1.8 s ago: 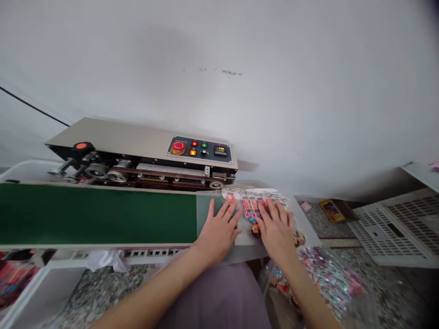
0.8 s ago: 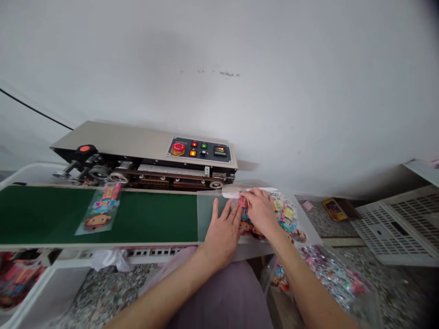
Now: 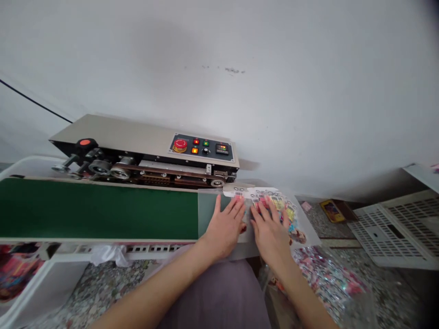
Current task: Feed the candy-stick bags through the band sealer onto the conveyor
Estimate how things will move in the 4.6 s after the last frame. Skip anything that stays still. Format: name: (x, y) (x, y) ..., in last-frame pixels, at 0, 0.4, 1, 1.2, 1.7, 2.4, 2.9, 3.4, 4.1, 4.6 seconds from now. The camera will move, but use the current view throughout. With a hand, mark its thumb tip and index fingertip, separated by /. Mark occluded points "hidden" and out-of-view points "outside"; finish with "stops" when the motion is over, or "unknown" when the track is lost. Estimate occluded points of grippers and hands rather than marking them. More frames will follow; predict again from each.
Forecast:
doll-print candy bag: (239, 212) (224, 211) (154, 205) (154, 205) (154, 205) hidden hidden hidden hidden hidden
doll-print candy bag: hidden hidden (252, 211) (252, 214) (237, 211) (219, 212) (149, 207) (149, 207) hidden hidden
doll-print candy bag: hidden hidden hidden hidden (250, 218) (236, 216) (230, 213) (230, 213) (229, 214) (195, 209)
doll-print candy bag: hidden hidden hidden hidden hidden hidden hidden hidden (253, 217) (237, 212)
left hand: (246, 225)/(248, 208) (229, 221)/(232, 205) (240, 229)/(248, 214) (256, 228)/(260, 209) (242, 216)/(245, 207) (214, 212)/(224, 201) (236, 230)/(240, 212) (239, 232)/(239, 212) (233, 225)/(238, 209) (212, 211)/(212, 197)
right hand: (253, 220)/(251, 208) (260, 216)/(259, 201) (250, 212)/(254, 199) (264, 217)/(264, 201) (263, 218)/(260, 204) (241, 211)/(237, 198) (254, 212)/(253, 200) (246, 207)/(246, 197) (259, 204)/(254, 197) (227, 211)/(230, 196)

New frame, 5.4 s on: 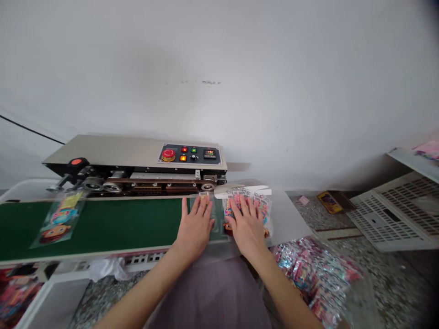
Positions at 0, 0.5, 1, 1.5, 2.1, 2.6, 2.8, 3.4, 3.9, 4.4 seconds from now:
doll-print candy bag: (205, 216) (133, 218) (133, 218) hidden hidden hidden hidden hidden hidden hidden
doll-print candy bag: (230, 217) (227, 220) (217, 218) (198, 213) outside outside outside hidden hidden hidden
doll-print candy bag: hidden (241, 216) (245, 212) (230, 215) (229, 213) (209, 212) (183, 212) (91, 218) (91, 218) hidden
doll-print candy bag: hidden hidden hidden hidden hidden (229, 213) (229, 212) (220, 213) (195, 212) (124, 217)
doll-print candy bag: hidden hidden hidden hidden hidden hidden hidden (232, 215) (228, 212) (214, 215)
left hand: (214, 217)/(214, 203) (233, 224)/(236, 207) (232, 224)/(235, 206) (210, 215)/(212, 201) (237, 227)/(238, 209) (215, 222)/(216, 206) (208, 217)/(206, 203) (228, 225)/(229, 208) (217, 216)/(217, 203) (216, 218)/(220, 204)
right hand: (230, 216)/(232, 200) (247, 212)/(248, 201) (243, 208)/(243, 197) (230, 206)/(230, 199) (256, 203)/(252, 195) (233, 211)/(233, 198) (233, 212)/(233, 198) (243, 211)/(243, 200) (233, 213)/(232, 201) (234, 219)/(232, 202)

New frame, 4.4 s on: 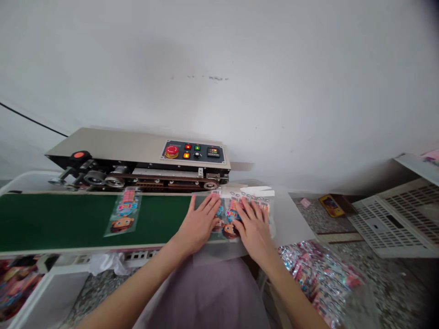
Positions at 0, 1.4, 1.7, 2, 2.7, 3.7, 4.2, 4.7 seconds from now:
doll-print candy bag: (216, 214) (3, 205) hidden hidden hidden hidden hidden hidden
doll-print candy bag: (231, 218) (184, 211) (138, 213) (138, 213) hidden hidden hidden hidden
doll-print candy bag: hidden (227, 212) (224, 211) (203, 212) (100, 211) hidden hidden hidden
doll-print candy bag: hidden (242, 216) (239, 215) (231, 216) (236, 215) hidden hidden hidden
doll-print candy bag: hidden hidden hidden hidden (264, 219) (238, 279) outside (224, 260)
doll-print candy bag: hidden hidden hidden hidden hidden hidden (265, 264) (264, 239)
left hand: (217, 217)/(222, 203) (209, 211)/(209, 196) (235, 223)/(235, 206) (212, 218)/(212, 202) (238, 230)/(241, 212) (242, 237)/(244, 241) (250, 273)/(255, 280) (224, 245)/(227, 237)
right hand: (236, 219)/(235, 202) (240, 212)/(238, 199) (240, 205)/(237, 195) (242, 211)/(238, 201) (261, 212)/(258, 205) (256, 241)/(247, 232) (257, 279)/(255, 266) unknown

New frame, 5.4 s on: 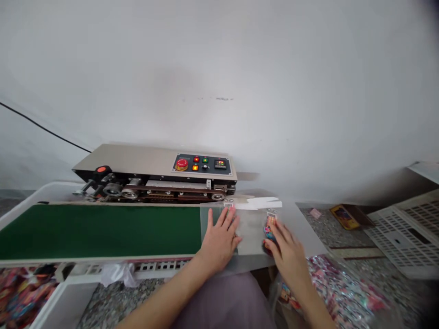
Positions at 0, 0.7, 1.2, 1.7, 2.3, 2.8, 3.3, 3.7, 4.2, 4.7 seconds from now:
doll-print candy bag: (229, 225) (173, 225) (173, 225) (173, 225) hidden hidden hidden hidden hidden hidden
doll-print candy bag: (270, 233) (231, 224) (214, 226) hidden hidden hidden hidden hidden hidden hidden
bunch of candy bags: (322, 288) (322, 288) (322, 288) (335, 309) (337, 316) (332, 322) (332, 327) (341, 319) outside (276, 328)
left hand: (240, 235)/(240, 217) (204, 274)/(213, 250) (208, 302)/(220, 279) outside/(262, 323) outside outside outside outside outside/(347, 322) outside/(278, 300)
right hand: (268, 236)/(267, 221) (229, 230)/(232, 210) (204, 228)/(211, 207) outside/(313, 308) (341, 322)/(342, 282) (344, 321)/(340, 297) (333, 318)/(334, 309) (363, 323)/(356, 312) outside unknown

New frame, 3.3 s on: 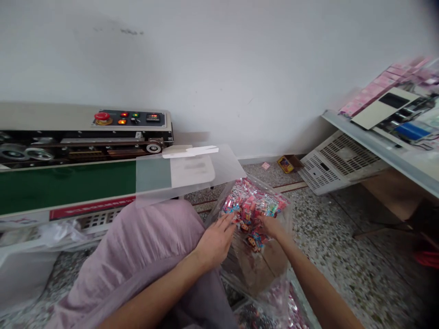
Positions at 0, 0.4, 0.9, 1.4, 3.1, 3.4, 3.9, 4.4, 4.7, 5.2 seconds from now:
bunch of candy bags: (248, 225) (253, 218) (233, 237) (170, 212) (200, 167) (200, 170) (195, 169) (200, 168) (197, 169) (192, 168)
doll-print candy bag: hidden hidden hidden hidden (174, 168) (170, 169) (150, 173) (68, 179) stops
doll-print candy bag: hidden hidden hidden hidden hidden hidden (174, 166) (169, 167) (167, 169) (139, 175)
left hand: (230, 236)/(238, 228) (231, 237)/(238, 229) (242, 262)/(238, 208) (177, 224)/(178, 199) (174, 166)/(170, 152) (175, 178)/(180, 165) (156, 176)/(157, 165) (180, 178)/(184, 163) (175, 177)/(179, 163) (155, 173)/(157, 163)
right hand: (256, 223)/(258, 219) (268, 218)/(267, 214) (231, 232)/(225, 212) unknown

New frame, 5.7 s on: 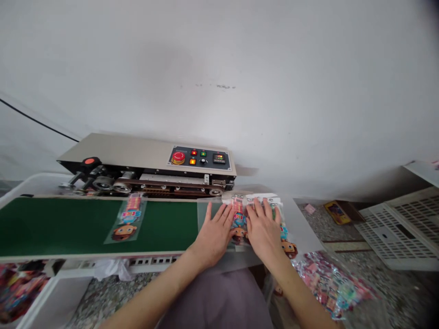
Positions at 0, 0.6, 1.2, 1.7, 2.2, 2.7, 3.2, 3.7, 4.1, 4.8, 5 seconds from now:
doll-print candy bag: (238, 222) (234, 224) (214, 221) (177, 219) (101, 219) (101, 219) hidden hidden hidden hidden hidden
doll-print candy bag: hidden hidden (233, 222) (229, 225) (228, 225) (223, 220) (188, 219) (112, 218) (112, 218) hidden hidden
doll-print candy bag: hidden hidden hidden hidden hidden (238, 222) (232, 220) (234, 222) (231, 224) (152, 218) (152, 218)
doll-print candy bag: hidden hidden hidden hidden hidden hidden hidden hidden (259, 229) (240, 222) (238, 224)
left hand: (236, 230)/(236, 211) (232, 230)/(236, 209) (218, 226)/(224, 206) (202, 223)/(213, 207) (226, 234)/(230, 215) (230, 228)/(232, 209) (222, 227)/(225, 210) (237, 232)/(238, 213) (242, 231)/(242, 214) (239, 233)/(243, 214) (240, 238)/(243, 216)
right hand: (248, 216)/(245, 206) (243, 219)/(240, 207) (240, 216)/(238, 207) (236, 219)/(232, 206) (239, 215)/(234, 207) (246, 208)/(237, 200) (240, 223)/(235, 210) (236, 201)/(227, 199) (265, 226)/(264, 211) (247, 221)/(243, 207) (245, 213)/(235, 203)

